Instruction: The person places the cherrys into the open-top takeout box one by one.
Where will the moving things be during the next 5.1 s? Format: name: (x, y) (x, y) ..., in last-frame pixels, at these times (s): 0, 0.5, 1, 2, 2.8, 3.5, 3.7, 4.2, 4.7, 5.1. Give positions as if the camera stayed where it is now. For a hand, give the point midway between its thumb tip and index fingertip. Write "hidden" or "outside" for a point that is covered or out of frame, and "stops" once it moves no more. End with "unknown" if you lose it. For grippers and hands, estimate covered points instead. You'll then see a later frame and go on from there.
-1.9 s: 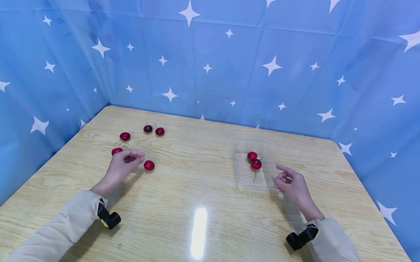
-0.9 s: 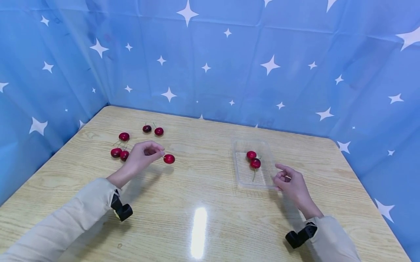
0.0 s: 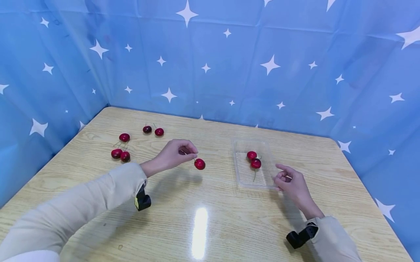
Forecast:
red cherry with stem: (199, 164) (209, 166) (223, 161) (246, 152) (250, 159) (250, 162) (250, 163) (244, 163) stops
left hand: (201, 156) (215, 158) (230, 155) (255, 144) (259, 152) (263, 155) (263, 155) (264, 150) (253, 142) (232, 144)

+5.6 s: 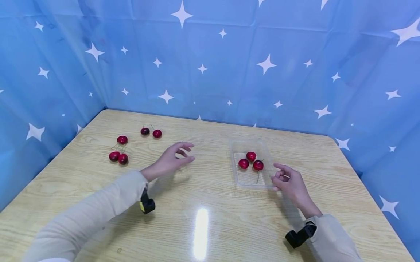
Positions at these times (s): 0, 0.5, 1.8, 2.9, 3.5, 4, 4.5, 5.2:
pair of red cherries: (119, 158) (119, 158) (119, 158) (123, 159) (121, 161) (123, 160) (126, 160) (147, 154)
left hand: (198, 152) (164, 143) (128, 146) (132, 149) (133, 150) (132, 148) (134, 146) (151, 141)

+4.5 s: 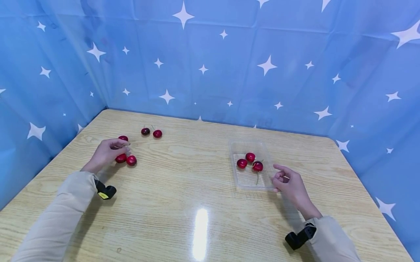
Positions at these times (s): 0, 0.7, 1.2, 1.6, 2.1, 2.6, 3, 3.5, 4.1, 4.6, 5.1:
pair of red cherries: (126, 159) (147, 154) (168, 155) (189, 160) (213, 175) (220, 169) (227, 153) (237, 148) (243, 144) (242, 148) (243, 150)
left hand: (134, 146) (151, 141) (171, 143) (191, 148) (221, 162) (229, 158) (238, 143) (248, 138) (252, 135) (251, 139) (253, 142)

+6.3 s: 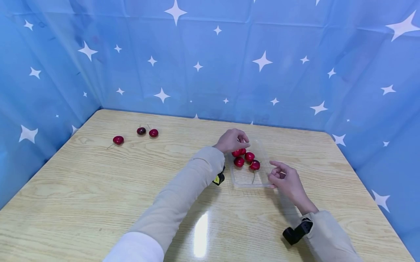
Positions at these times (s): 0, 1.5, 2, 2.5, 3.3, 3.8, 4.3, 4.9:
left hand: (254, 145) (209, 130) (179, 137) (153, 136) (118, 137) (117, 144) stops

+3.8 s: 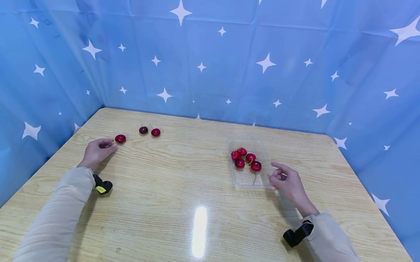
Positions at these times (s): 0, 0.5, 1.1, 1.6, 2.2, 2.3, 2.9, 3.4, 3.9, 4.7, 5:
red cherry with stem: (120, 139) (120, 139) (119, 139) (119, 138) (120, 141) (121, 143) (126, 146) (132, 146) (146, 144) (179, 152) (192, 161)
left hand: (119, 143) (118, 146) (118, 145) (118, 141) (120, 136) (121, 135) (127, 137) (133, 137) (149, 136) (181, 145) (194, 152)

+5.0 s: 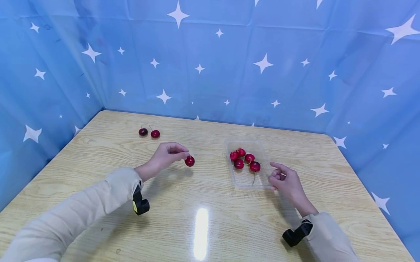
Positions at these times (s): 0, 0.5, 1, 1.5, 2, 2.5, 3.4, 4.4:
red cherry with stem: (190, 161) (206, 160) (225, 152) (233, 147) (246, 163) (254, 171) stops
left hand: (193, 153) (212, 153) (232, 144) (244, 139) (256, 156) (263, 165) (263, 169) (254, 155)

